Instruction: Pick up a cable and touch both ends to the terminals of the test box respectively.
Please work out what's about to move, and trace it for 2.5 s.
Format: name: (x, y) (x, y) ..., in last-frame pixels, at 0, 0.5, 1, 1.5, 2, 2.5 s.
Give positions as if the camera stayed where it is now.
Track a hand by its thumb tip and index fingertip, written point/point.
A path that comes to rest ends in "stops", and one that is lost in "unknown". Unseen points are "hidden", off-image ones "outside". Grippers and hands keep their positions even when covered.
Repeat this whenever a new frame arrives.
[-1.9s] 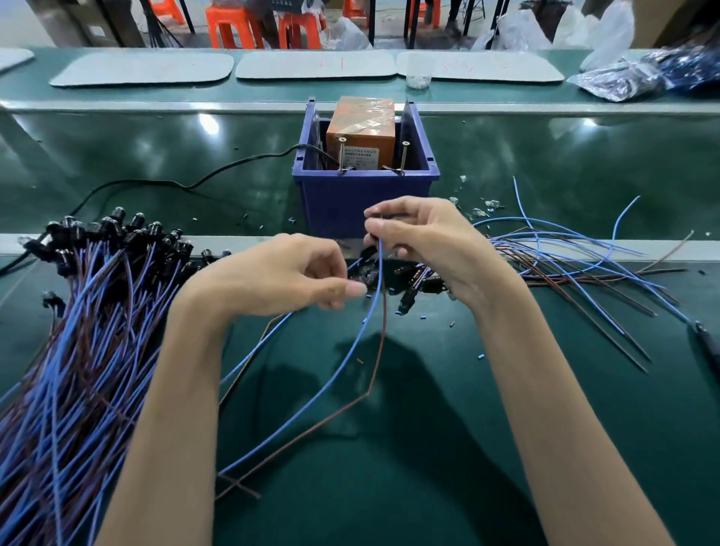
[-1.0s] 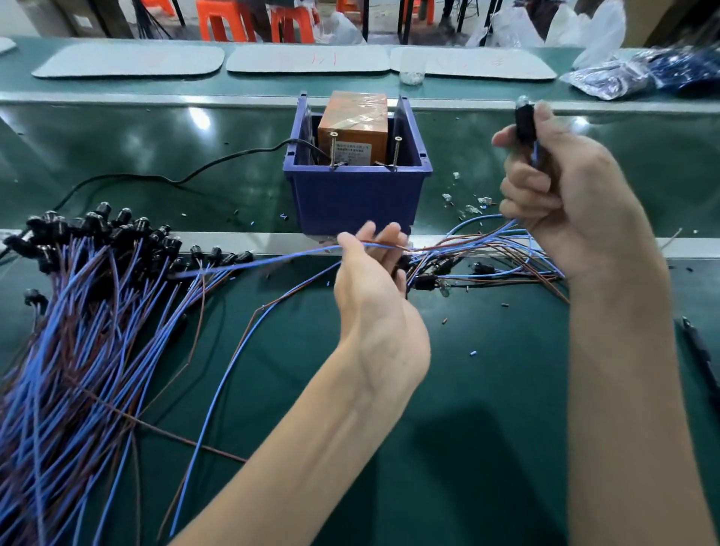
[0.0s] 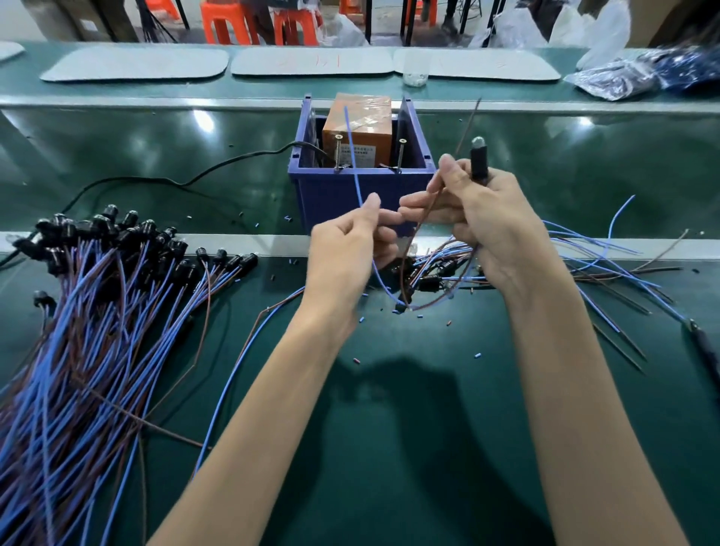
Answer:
blue and brown cable with bulb: (409, 306) (412, 273) stops
left hand: (377, 194)/(404, 216) (307, 202)/(297, 164) (297, 212)/(307, 192) (309, 211)/(319, 190) (303, 210)/(309, 188) (305, 211)/(326, 197)
right hand: (437, 157)/(432, 189) (444, 194)/(429, 169) (438, 195)/(420, 180) (434, 196)/(415, 178) (428, 195)/(410, 182) (429, 194)/(409, 182)

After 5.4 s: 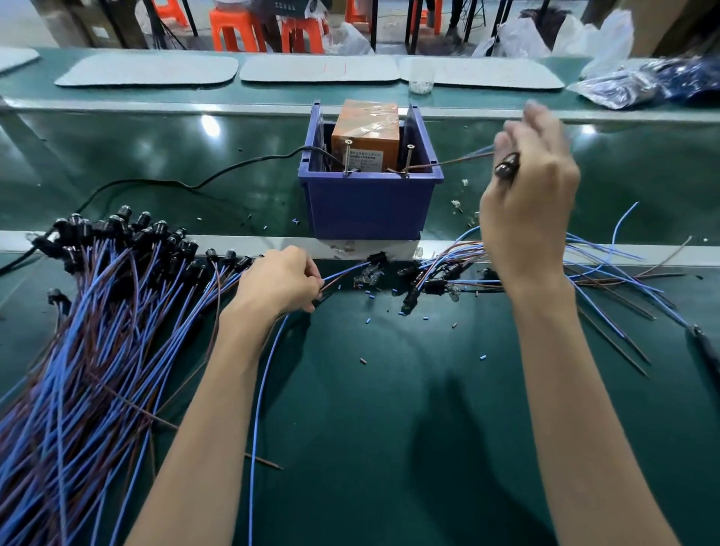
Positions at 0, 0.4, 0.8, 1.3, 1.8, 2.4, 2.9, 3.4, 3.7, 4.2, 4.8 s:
blue and brown cable with bulb: hidden hidden hidden (554, 315) (571, 313) (571, 313) (571, 313) hidden hidden hidden hidden
blue and brown cable with bulb: hidden hidden hidden (324, 263) (389, 209) (344, 238) (326, 237) (340, 224) (356, 215) (376, 277) (393, 326)

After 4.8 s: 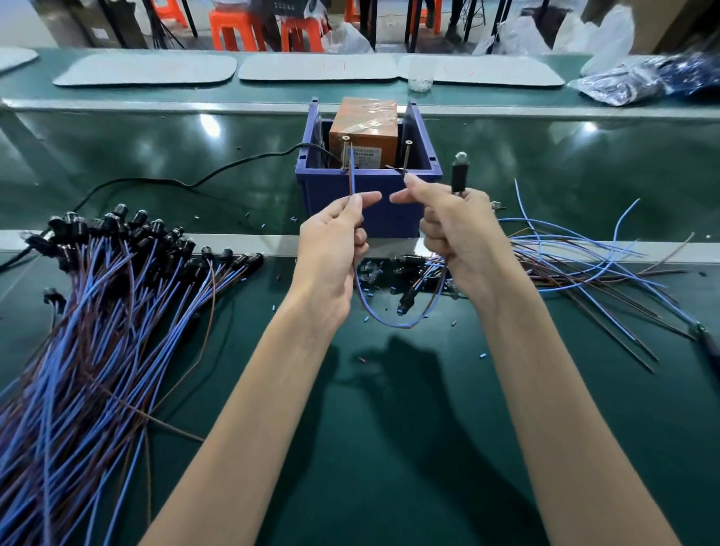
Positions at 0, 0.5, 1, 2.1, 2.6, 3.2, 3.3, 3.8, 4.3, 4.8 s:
blue and brown cable with bulb: (391, 324) (388, 335) (382, 320) (404, 271) (404, 283) (402, 282) (402, 280) (402, 283) (403, 279) (405, 275)
left hand: (356, 200)/(382, 197) (382, 214)/(378, 217) (358, 209)/(358, 206) (299, 208)/(302, 183) (316, 216)/(331, 195) (309, 214)/(333, 195) stops
right hand: (402, 178)/(394, 202) (379, 216)/(384, 214) (406, 198)/(411, 202) (439, 200)/(430, 185) (425, 203)/(417, 185) (431, 206)/(415, 192) (432, 207)/(415, 193) (428, 210)/(410, 197) (437, 207)/(422, 191) (454, 205)/(443, 186)

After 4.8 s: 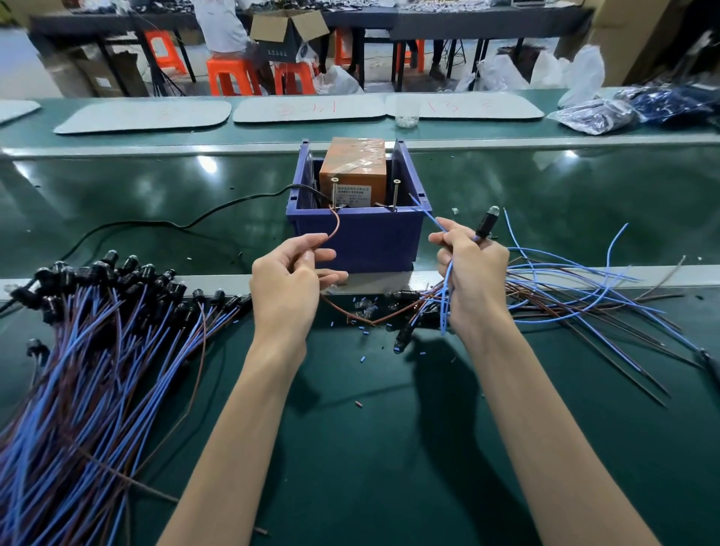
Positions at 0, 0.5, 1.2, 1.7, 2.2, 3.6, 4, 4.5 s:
blue and brown cable with bulb: (399, 312) (399, 316) (402, 319) (398, 310) (399, 314) (507, 197) (601, 177) (569, 330)
left hand: (301, 254)/(327, 236) (299, 254)/(324, 236) (302, 255)/(327, 240) (291, 251)/(313, 231) (297, 252)/(322, 235) (226, 323)/(222, 297) (201, 324)/(217, 292) (339, 252)/(343, 233)
right hand: (445, 239)/(433, 222) (425, 240)/(409, 227) (426, 238)/(408, 229) (432, 236)/(417, 222) (428, 236)/(412, 221) (530, 152)/(499, 159) (459, 223)/(456, 205) (375, 252)/(368, 281)

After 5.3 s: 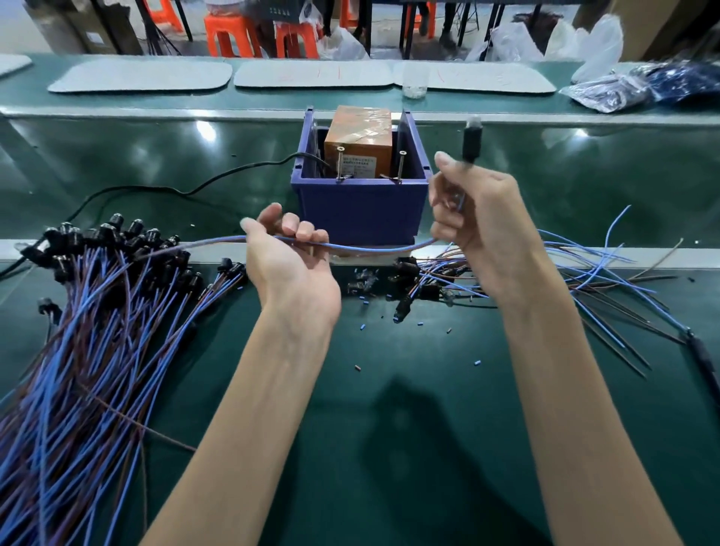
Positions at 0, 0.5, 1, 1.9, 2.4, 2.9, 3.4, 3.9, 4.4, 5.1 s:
blue and brown cable with bulb: (332, 245) (393, 322) (391, 320) (395, 301) (393, 308) (394, 309) (399, 307) (403, 306) (401, 307) (451, 199)
left hand: (249, 218)/(281, 206) (382, 199)/(377, 249) (376, 217)/(391, 229) (313, 215)/(325, 203) (323, 219)/(333, 207) (325, 221)/(336, 204) (328, 222)/(343, 204) (328, 223)/(342, 205) (326, 222)/(341, 204) (253, 283)/(249, 274)
right hand: (431, 160)/(436, 201) (407, 172)/(378, 200) (393, 197)/(388, 210) (437, 211)/(429, 187) (424, 212)/(412, 192) (423, 212)/(409, 193) (428, 216)/(408, 196) (429, 214)/(418, 204) (428, 213)/(416, 203) (558, 97)/(516, 121)

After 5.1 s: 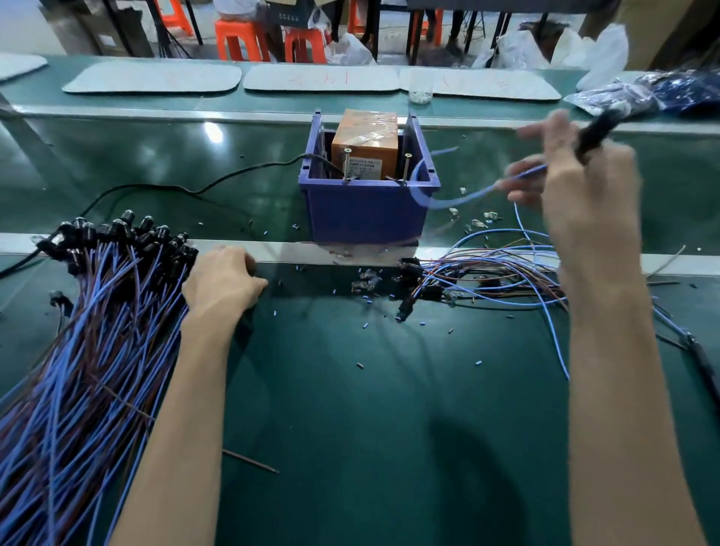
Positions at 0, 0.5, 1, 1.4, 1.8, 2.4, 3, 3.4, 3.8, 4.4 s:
blue and brown cable with bulb: (456, 202) (547, 144) (515, 268) (560, 165) (532, 253) hidden hidden hidden hidden hidden
blue and brown cable with bulb: hidden (241, 267) (247, 259) (262, 237) (289, 227) (306, 286) (346, 259) (390, 314) (396, 325) (405, 303)
left hand: (259, 281)/(255, 272) (243, 276)/(235, 262) (247, 261)/(243, 255) (261, 234)/(258, 233) (295, 224)/(295, 224) (406, 195)/(418, 189) (249, 230)/(275, 210) (367, 210)/(380, 249) (390, 235)/(414, 266) (337, 215)/(353, 200)
right hand: (561, 104)/(520, 126) (541, 178)/(530, 152) (449, 273)/(431, 267) (528, 165)/(514, 151) (460, 253)/(450, 245) (395, 227)/(381, 219) (430, 182)/(414, 229) (399, 214)/(395, 220) (386, 226)/(392, 227) (418, 196)/(419, 196)

